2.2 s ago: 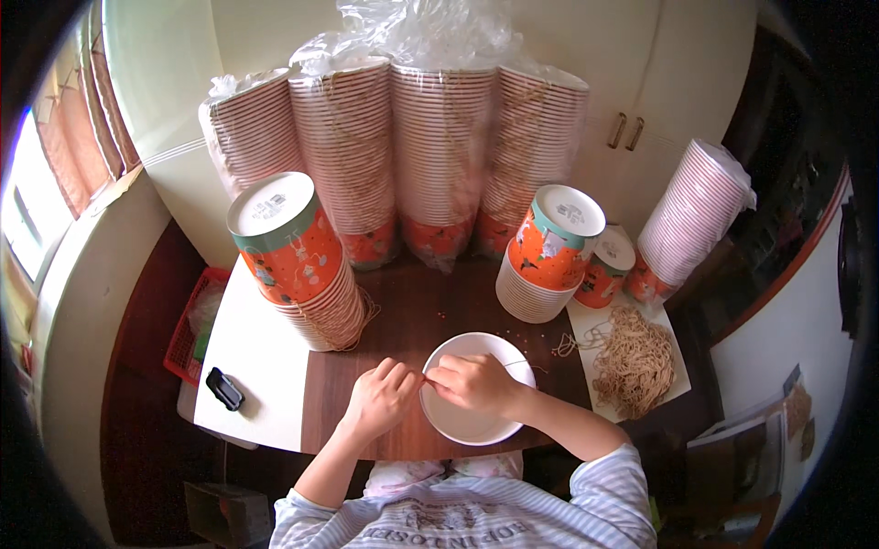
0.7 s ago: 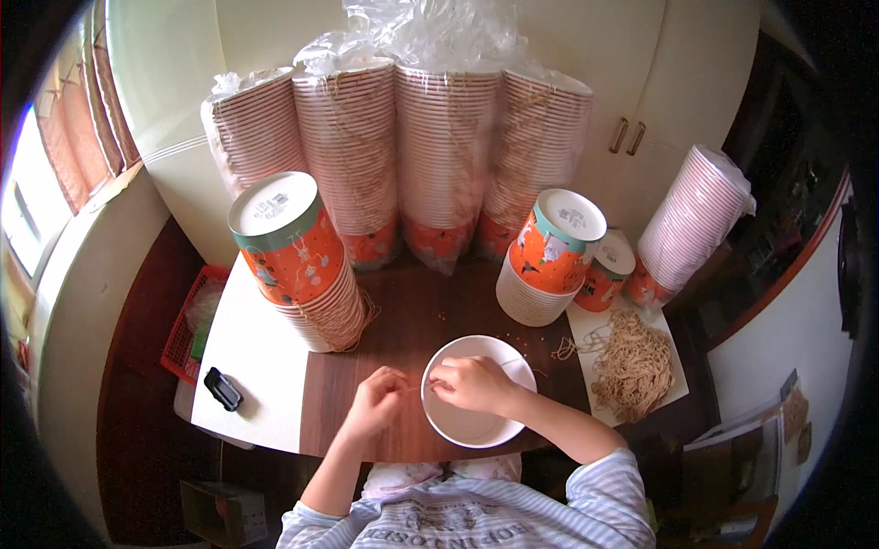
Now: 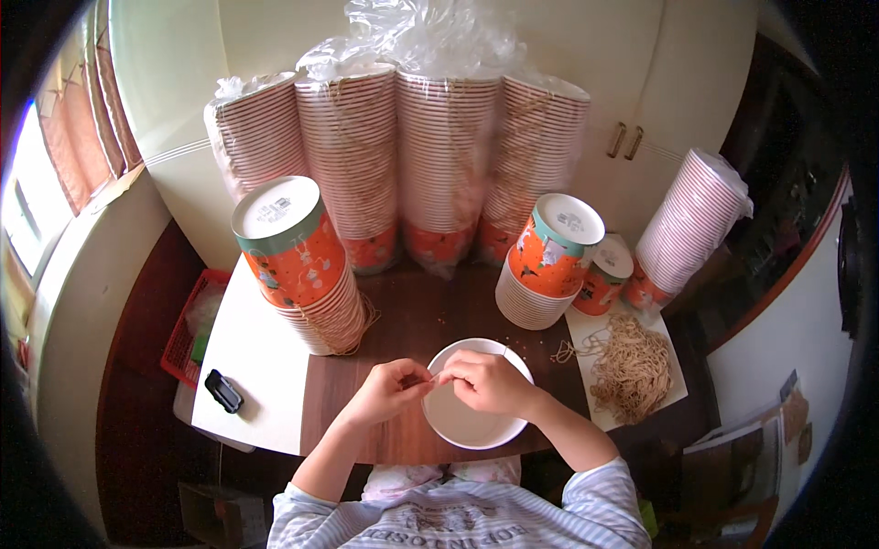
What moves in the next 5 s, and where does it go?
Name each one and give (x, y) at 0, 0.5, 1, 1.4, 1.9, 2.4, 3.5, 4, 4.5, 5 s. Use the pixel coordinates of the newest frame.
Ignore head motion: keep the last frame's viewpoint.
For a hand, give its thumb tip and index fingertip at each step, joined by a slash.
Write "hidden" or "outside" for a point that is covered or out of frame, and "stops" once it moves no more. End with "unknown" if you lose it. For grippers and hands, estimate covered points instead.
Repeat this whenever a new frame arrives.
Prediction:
piece of tan twine: (434, 379) (427, 376) (421, 367) (420, 370) (421, 370) (421, 369) (421, 377) (423, 382) (423, 388) (424, 394)
left hand: (429, 386)/(429, 380) (417, 377)/(415, 377) (421, 382)/(415, 374) (409, 382)/(407, 370) (413, 387)/(411, 377) (416, 385)/(418, 376) (417, 383)/(413, 368) (412, 383)/(411, 371) (417, 388)/(413, 385) (416, 395)/(417, 390)
right hand: (452, 383)/(443, 377) (441, 390)/(443, 385) (428, 386)/(428, 377) (430, 382)/(432, 378) (428, 383)/(432, 378) (429, 380)/(432, 376) (429, 390)/(423, 380) (430, 383)/(430, 375) (433, 381)/(436, 377) (433, 388)/(433, 387)

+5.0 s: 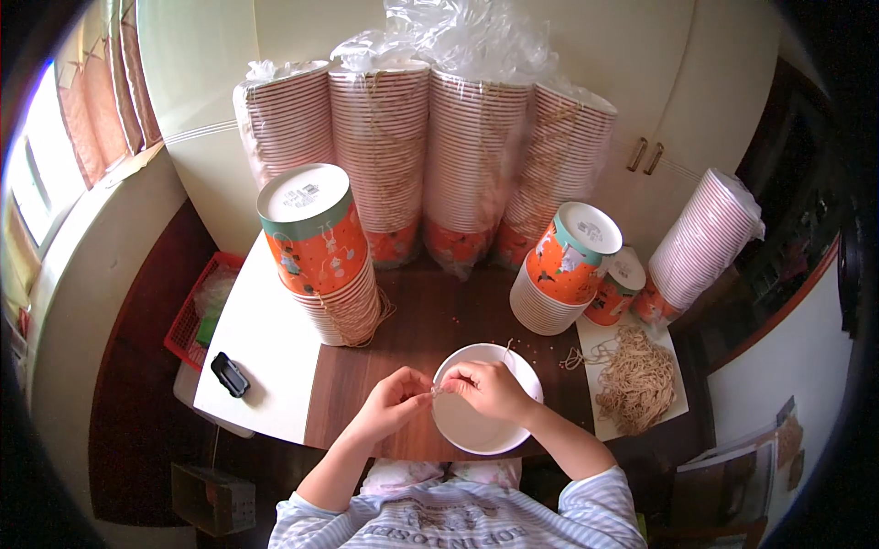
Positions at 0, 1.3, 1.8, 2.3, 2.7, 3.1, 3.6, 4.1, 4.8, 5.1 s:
orange and teal paper bucket with white inside: (488, 399) (478, 396) (478, 391) (505, 354) (502, 356) (499, 360) (494, 363) (495, 353) (497, 356) (516, 372)
piece of tan twine: (437, 390) (430, 394) (428, 426) (461, 419) (458, 416) (453, 412) (446, 440) (446, 448) (455, 442) (515, 426)
left hand: (429, 391)/(430, 386) (420, 382)/(418, 383) (413, 410)/(407, 408) (431, 415)/(429, 413) (449, 435)/(451, 434) (444, 423)/(448, 427) (456, 398)/(460, 402) (468, 396)/(463, 396) (444, 382)/(457, 371) (489, 437)/(499, 418)
right hand: (446, 384)/(446, 383) (442, 400)/(446, 394) (446, 460)/(452, 445) (453, 448)/(461, 445) (449, 458)/(453, 457) (450, 472)/(451, 473) (444, 492)/(444, 490) (445, 490)/(443, 488) (460, 497)/(454, 502) (544, 431)/(525, 452)

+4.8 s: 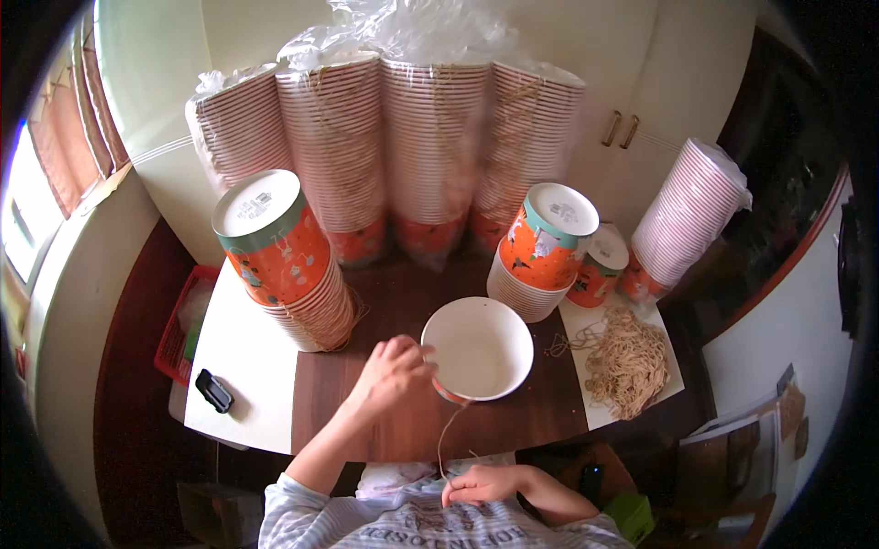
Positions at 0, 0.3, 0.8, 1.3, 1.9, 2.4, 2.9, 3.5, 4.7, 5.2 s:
orange and teal paper bucket with white inside: (477, 350) (492, 370) stops
piece of tan twine: (441, 442) (494, 427) (485, 417) (451, 357) (452, 356) (452, 352) (471, 341) stops
left hand: (422, 382)/(435, 369) (472, 437)/(480, 418) (455, 435)/(454, 429) (440, 375)/(441, 364) (440, 360)/(443, 347) (443, 357)/(445, 343) (438, 340)/(444, 328) (436, 346)/(447, 336) stops
right hand: (451, 498)/(446, 502) (525, 431)/(507, 454) (569, 358)/(550, 366) (455, 369)/(453, 344) (454, 365)/(455, 359) (457, 358)/(455, 351) (462, 344)/(465, 346) (459, 341)/(459, 341) stops

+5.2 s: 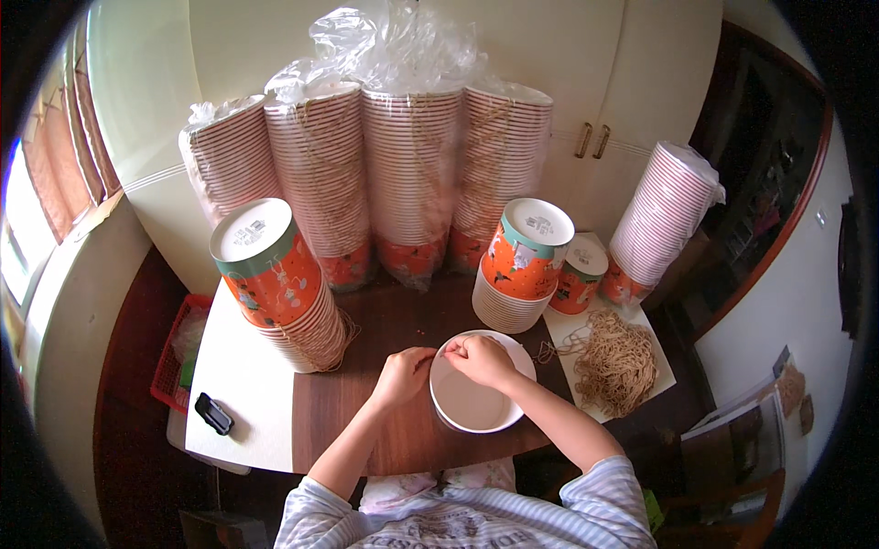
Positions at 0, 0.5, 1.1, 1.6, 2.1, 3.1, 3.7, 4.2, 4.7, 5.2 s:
orange and teal paper bucket with white inside: (482, 382) (483, 382) (480, 386) (481, 395) (464, 396) (460, 378) stops
piece of tan twine: (457, 350) (457, 351) (444, 361) (431, 405) (438, 399) (428, 399) (424, 394) (419, 397) (417, 400) (415, 406)
left hand: (429, 362)/(434, 351) (430, 362)/(434, 350) (428, 373)/(428, 367) (390, 436)/(390, 436) (411, 392)/(416, 387) (412, 390)/(415, 391) (419, 409)/(414, 376) (406, 407)/(406, 360) (404, 409)/(404, 367) (409, 419)/(409, 408)
right hand: (448, 355)/(449, 352) (448, 355)/(450, 354) (441, 368)/(439, 363) (448, 409)/(438, 392) (451, 379)/(440, 371) (439, 404)/(439, 401) (423, 409)/(420, 383) (421, 407)/(420, 393) stops

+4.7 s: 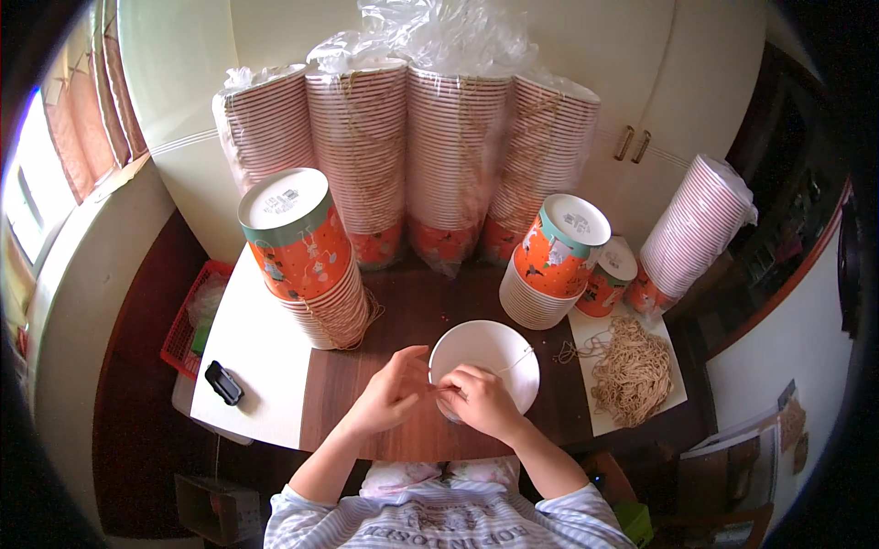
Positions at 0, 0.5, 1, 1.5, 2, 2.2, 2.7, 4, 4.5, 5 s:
left hand: (421, 396)/(426, 353) (424, 407)/(426, 396) (423, 393)/(429, 380) (426, 397)/(430, 385) (423, 393)/(429, 395) (427, 394)/(434, 397) (430, 402)/(440, 390) (421, 382)/(419, 381) (441, 402)/(439, 392) (427, 402)/(425, 397)
right hand: (442, 392)/(444, 387) (440, 390)/(445, 385) (442, 390)/(443, 386) (441, 389)/(443, 385) (443, 397)/(443, 391) (441, 405)/(438, 398) (445, 392)/(449, 390) (450, 400)/(453, 398) (450, 391)/(452, 387) (469, 390)/(479, 377)

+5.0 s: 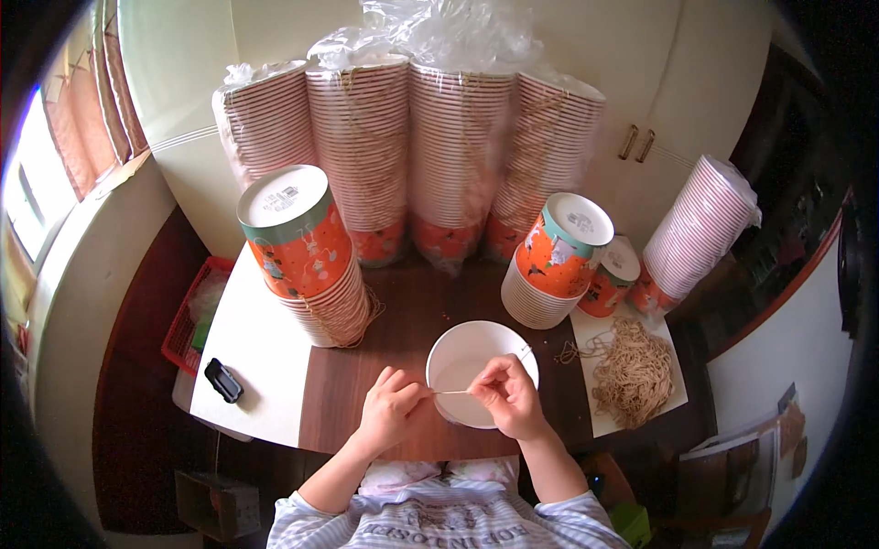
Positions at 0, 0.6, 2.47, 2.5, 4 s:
orange and teal paper bucket with white inside: (482, 373) (474, 362) (465, 351) (465, 350) (299, 189)
piece of tan twine: (452, 393) (492, 397) (487, 377) (486, 377) hidden
left hand: (429, 401)/(427, 396) (421, 417)/(420, 414) (438, 398)/(440, 399) (438, 397)/(440, 399) (240, 210)/(247, 219)
right hand: (472, 390)/(481, 378) (438, 442)/(441, 429) (444, 437)/(449, 440) (445, 436)/(449, 438) (353, 202)/(344, 200)

